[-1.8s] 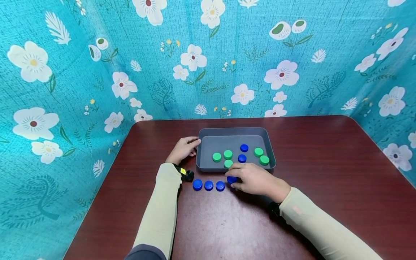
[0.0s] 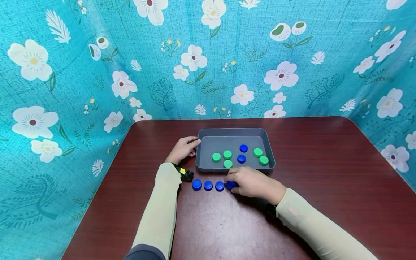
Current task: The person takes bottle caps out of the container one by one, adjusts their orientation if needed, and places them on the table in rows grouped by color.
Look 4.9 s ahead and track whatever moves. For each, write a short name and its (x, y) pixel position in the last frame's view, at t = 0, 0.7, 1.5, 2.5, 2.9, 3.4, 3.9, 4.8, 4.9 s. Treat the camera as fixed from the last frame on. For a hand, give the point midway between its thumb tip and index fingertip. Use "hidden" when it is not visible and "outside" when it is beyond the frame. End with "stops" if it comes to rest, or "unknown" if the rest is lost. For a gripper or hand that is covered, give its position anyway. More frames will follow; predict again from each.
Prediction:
right hand: (231, 187) (232, 189) (233, 188) (235, 184) (233, 182) (237, 178) (236, 179) (240, 164) (240, 163)

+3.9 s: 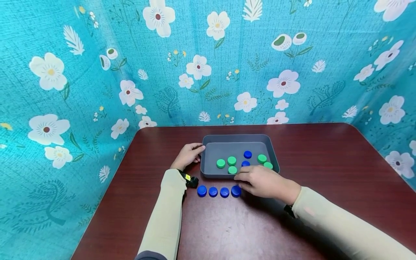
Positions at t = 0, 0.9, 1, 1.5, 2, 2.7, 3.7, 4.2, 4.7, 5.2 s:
right hand: (240, 184) (244, 169) (245, 168) (244, 165) (245, 165) (246, 167) stops

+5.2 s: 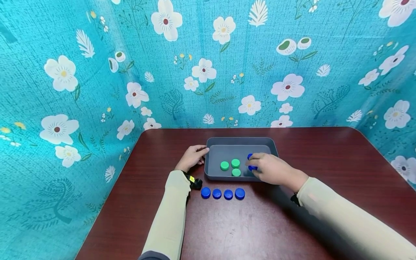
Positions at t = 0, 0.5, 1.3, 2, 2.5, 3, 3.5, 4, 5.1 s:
blue bottle cap: (253, 168) (256, 168) (261, 171) (266, 175) (267, 180) (263, 185) (257, 190) (254, 191) (253, 193)
right hand: (253, 169) (256, 169) (261, 173) (266, 177) (267, 182) (263, 187) (257, 191) (254, 192) (253, 195)

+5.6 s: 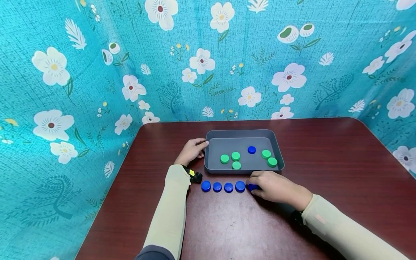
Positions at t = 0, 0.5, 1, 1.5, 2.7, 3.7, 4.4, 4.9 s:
right hand: (253, 189) (253, 189) (253, 190) (253, 188) (256, 176) (257, 158) (253, 153) (251, 152)

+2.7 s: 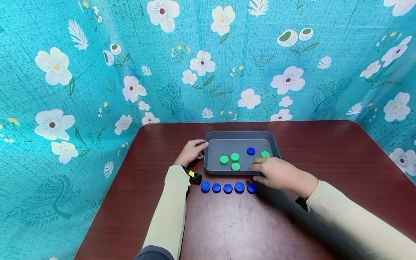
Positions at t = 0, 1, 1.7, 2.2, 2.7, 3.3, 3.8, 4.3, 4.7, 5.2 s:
right hand: (255, 177) (256, 160) (252, 154) (250, 154) (249, 156) (252, 156) (253, 155) stops

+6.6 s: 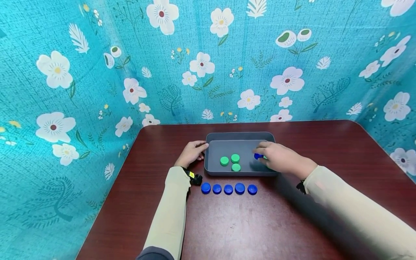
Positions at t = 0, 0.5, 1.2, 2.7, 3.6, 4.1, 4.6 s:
blue bottle cap: (258, 155) (259, 157) (263, 162) (266, 175) (266, 183) (266, 185) (266, 187)
right hand: (259, 158) (260, 160) (264, 164) (266, 179) (266, 186) (266, 189) (267, 190)

